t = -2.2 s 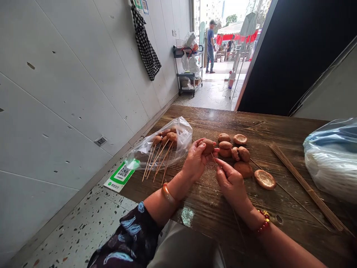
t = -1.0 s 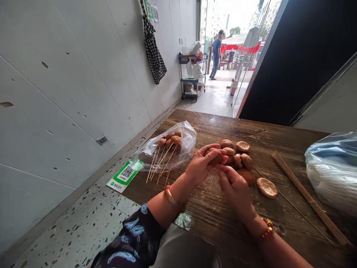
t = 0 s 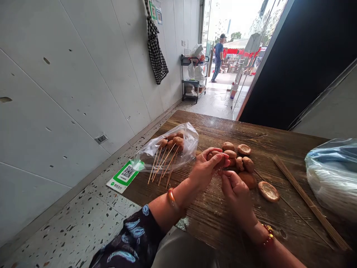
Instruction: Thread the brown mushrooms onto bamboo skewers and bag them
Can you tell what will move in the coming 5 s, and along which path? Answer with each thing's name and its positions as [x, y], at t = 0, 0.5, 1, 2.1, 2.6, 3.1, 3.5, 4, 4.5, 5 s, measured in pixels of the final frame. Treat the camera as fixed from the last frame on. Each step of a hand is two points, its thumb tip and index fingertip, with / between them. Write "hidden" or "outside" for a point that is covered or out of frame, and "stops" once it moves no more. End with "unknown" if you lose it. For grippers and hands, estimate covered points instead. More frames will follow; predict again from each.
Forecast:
large brown mushroom: [218, 159] [221, 163] [214, 159] [225, 160] [215, 159] [214, 159] [214, 158] [209, 154] [209, 153] [205, 153]
bamboo skewer: [230, 198] [231, 200] [226, 192] [233, 191] [220, 183] [219, 183] [218, 183] [218, 177] [225, 190] [217, 188]
bamboo skewer: [295, 211] [295, 211] [295, 211] [295, 211] [279, 195] [279, 190] [288, 178] [242, 189] [226, 199] [227, 215]
left hand: [223, 156]/[221, 152] [225, 159]/[226, 157] [218, 152]/[217, 151] [225, 157]/[228, 155] [216, 154]/[220, 154] [215, 153]/[219, 155] [213, 151]/[218, 153] [207, 148]/[213, 147] [205, 147]/[212, 148] [206, 146]/[208, 145]
right hand: [223, 176]/[219, 176] [223, 174]/[220, 176] [220, 175]/[215, 176] [225, 170]/[221, 174] [265, 171]/[265, 173] [264, 176]/[267, 180] [277, 168]/[275, 167] [232, 177]/[226, 174] [212, 184]/[207, 177] [214, 183]/[208, 177]

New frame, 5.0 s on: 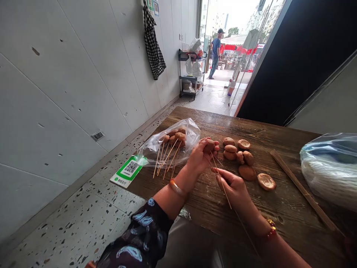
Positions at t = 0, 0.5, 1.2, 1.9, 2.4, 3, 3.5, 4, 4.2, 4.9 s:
bamboo skewer: [221, 179] [224, 168] [223, 174] [223, 177] [223, 177] [223, 177] [222, 178] [218, 179] [217, 178] [216, 176]
bamboo skewer: [232, 203] [230, 188] [227, 186] [226, 187] [227, 186] [225, 184] [223, 184] [218, 185] [217, 185] [214, 181]
left hand: [210, 140]/[211, 140] [211, 143]/[214, 142] [209, 143]/[211, 141] [211, 143]/[212, 141] [211, 143]/[213, 142] [209, 143]/[212, 143] [217, 144]/[215, 143] [214, 142]/[211, 141] stops
right hand: [218, 175]/[212, 170] [220, 176]/[212, 167] [222, 175]/[216, 167] [220, 175]/[215, 165] [221, 174]/[214, 165] [220, 172]/[215, 162] [219, 171]/[216, 161] [217, 177]/[213, 169] [216, 179]/[212, 169] [214, 174]/[211, 162]

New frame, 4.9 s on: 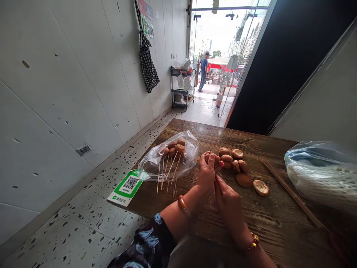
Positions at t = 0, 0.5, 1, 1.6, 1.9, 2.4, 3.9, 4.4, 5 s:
large brown mushroom: [210, 159] [209, 158] [213, 158] [213, 160] [217, 163] [220, 166] [245, 151] [235, 156] [216, 169]
small brown mushroom: hidden hidden hidden hidden hidden [215, 154] [216, 156] [212, 160] [203, 151]
bamboo skewer: [219, 186] [217, 184] [220, 184] [221, 187] [223, 190] [225, 192] [254, 187] [245, 185] [232, 193]
bamboo skewer: [219, 191] [217, 189] [219, 188] [220, 190] [221, 193] [223, 194] [254, 193] [243, 187] [231, 196]
left hand: [213, 154]/[212, 154] [212, 154]/[211, 153] [216, 156]/[215, 154] [216, 154]/[213, 154] [221, 157]/[219, 157] [220, 157]/[220, 158] [216, 161]/[217, 154] [214, 165]/[212, 158] [200, 147]/[201, 145]
right hand: [217, 184]/[212, 173] [215, 180]/[211, 170] [217, 179]/[213, 169] [218, 183]/[214, 182] [218, 181]/[214, 183] [219, 179]/[215, 176] [244, 159]/[239, 162] [236, 164]/[232, 169] [219, 177]/[221, 186]

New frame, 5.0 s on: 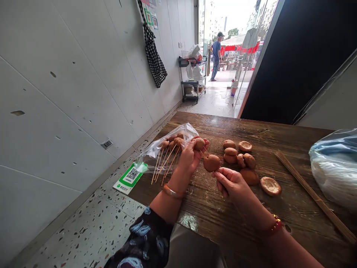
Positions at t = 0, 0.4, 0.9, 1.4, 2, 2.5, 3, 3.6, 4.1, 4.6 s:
small brown mushroom: [200, 144] [200, 145] [199, 145] [201, 146] [201, 148] [201, 148] [204, 150] [205, 152] stops
left hand: [196, 140]/[198, 137] [197, 140]/[198, 137] [196, 140]/[197, 138] [199, 142]/[198, 140] [201, 144]/[201, 141] [201, 141]/[200, 141] [205, 144]/[203, 143] [207, 146]/[205, 145] [209, 147]/[207, 146] [206, 143]/[207, 143]
right hand: [213, 173]/[216, 182] [213, 172]/[216, 181] [213, 173]/[216, 180] [213, 173]/[217, 180] [215, 172]/[219, 159] [215, 173]/[219, 160] [215, 172]/[218, 160] [215, 171]/[219, 161] [215, 171]/[218, 162] [214, 170]/[217, 157]

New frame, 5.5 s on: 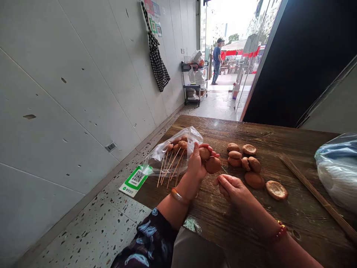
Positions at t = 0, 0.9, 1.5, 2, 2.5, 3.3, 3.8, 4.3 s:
large brown mushroom: [213, 165] [213, 168] [233, 147] [198, 146] [159, 157] [159, 156] [159, 159] [159, 163]
small brown mushroom: [204, 153] [206, 156] [224, 133] [192, 135] [156, 152] [156, 156] [156, 155] [157, 153]
bamboo skewer: [229, 176] [229, 184] [257, 186] [220, 183] [178, 179] [170, 183] [161, 190] [161, 190]
bamboo skewer: [226, 189] [226, 190] [253, 191] [216, 187] [174, 183] [167, 185] [158, 190] [158, 190]
left hand: [197, 140]/[207, 146] [200, 142]/[208, 148] [211, 150]/[214, 152] [176, 151]/[175, 141] [152, 138]/[154, 140] [146, 138]/[153, 141] unknown
right hand: [218, 175]/[215, 187] [216, 177]/[216, 186] [241, 174]/[237, 174] [201, 165]/[204, 163] [160, 169]/[165, 170] [156, 172]/[156, 177] [179, 169]/[175, 166] [278, 168]/[273, 160]

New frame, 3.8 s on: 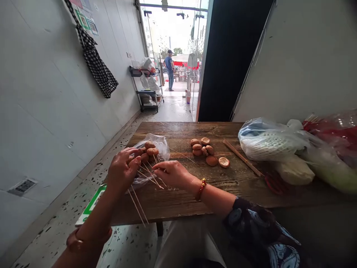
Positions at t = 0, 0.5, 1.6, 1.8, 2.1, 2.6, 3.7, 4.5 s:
bundle of bamboo skewers: [243, 159] [243, 159] [221, 152] [218, 153] [217, 155] [217, 156] [238, 158] [241, 159]
bamboo skewer: hidden hidden hidden hidden hidden [212, 155] [207, 161] [211, 162]
right hand: [156, 172]/[151, 171] [223, 149]/[220, 145] [221, 153]/[219, 153] [218, 156]/[217, 156] [216, 158]/[215, 158] [217, 157]/[216, 157] [224, 153]/[220, 152] [211, 163]/[212, 167]

